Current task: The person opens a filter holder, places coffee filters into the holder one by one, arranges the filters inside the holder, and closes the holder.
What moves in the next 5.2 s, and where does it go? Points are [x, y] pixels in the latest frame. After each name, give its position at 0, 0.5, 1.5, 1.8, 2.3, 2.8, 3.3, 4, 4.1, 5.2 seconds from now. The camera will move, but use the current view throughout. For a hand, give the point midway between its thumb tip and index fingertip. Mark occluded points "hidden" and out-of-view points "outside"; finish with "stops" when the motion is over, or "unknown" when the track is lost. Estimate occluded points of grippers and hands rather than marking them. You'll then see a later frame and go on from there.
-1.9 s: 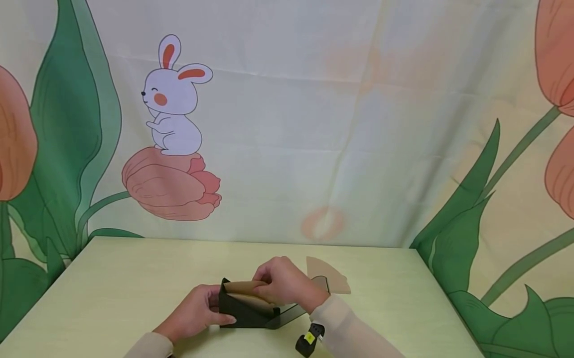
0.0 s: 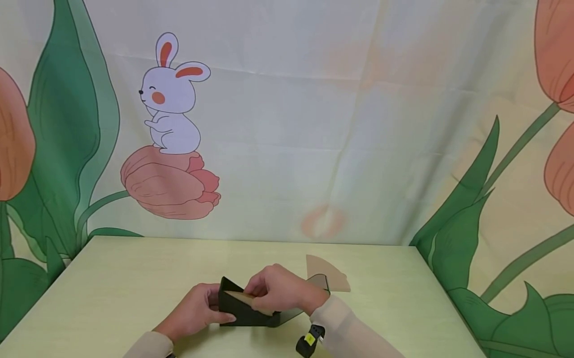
right hand: [246, 289] [244, 286] [257, 275] [271, 254] [303, 240] [310, 251] [312, 257] stops

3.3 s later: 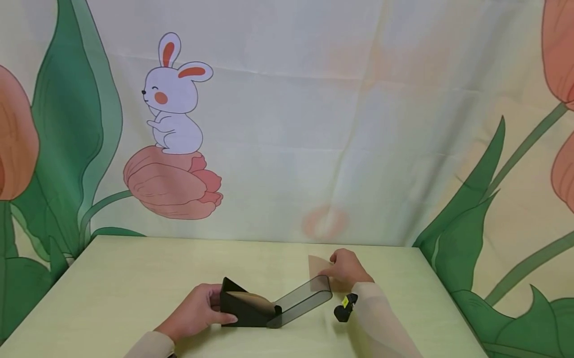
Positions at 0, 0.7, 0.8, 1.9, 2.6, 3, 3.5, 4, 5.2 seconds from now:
brown paper coffee filter: [323, 271] [322, 270] [322, 270] [325, 268] [329, 267] [326, 264] [314, 255] [293, 259] [269, 274]
right hand: [314, 258] [318, 263] [316, 263] [316, 261] [315, 256] [313, 254] [304, 248] [285, 251] [265, 266]

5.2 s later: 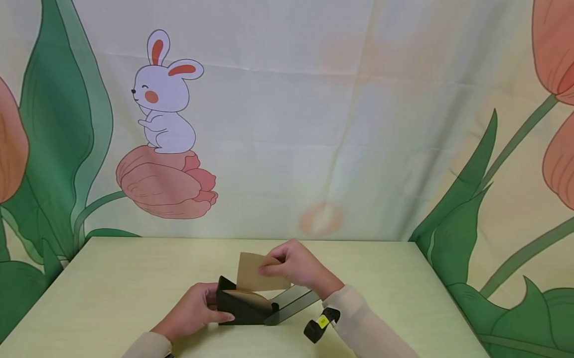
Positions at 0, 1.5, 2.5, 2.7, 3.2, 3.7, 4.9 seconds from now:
brown paper coffee filter: [261, 272] [248, 284] [244, 292] [244, 294] [244, 300] [242, 298] hidden
right hand: [260, 264] [246, 274] [246, 282] [246, 284] [245, 291] [243, 291] [283, 264]

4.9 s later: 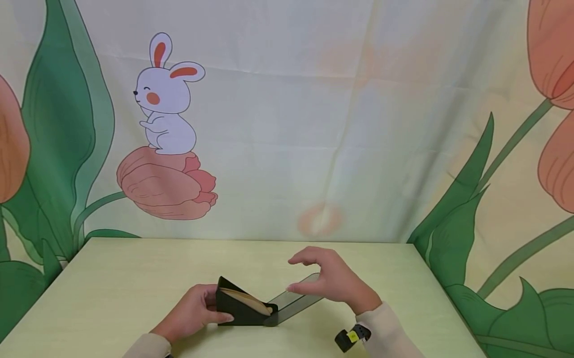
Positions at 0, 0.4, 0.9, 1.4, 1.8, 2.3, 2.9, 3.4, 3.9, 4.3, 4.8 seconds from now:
right hand: [282, 265] [299, 273] [307, 276] [300, 270] [283, 264] [258, 263] [232, 269] [225, 273] stops

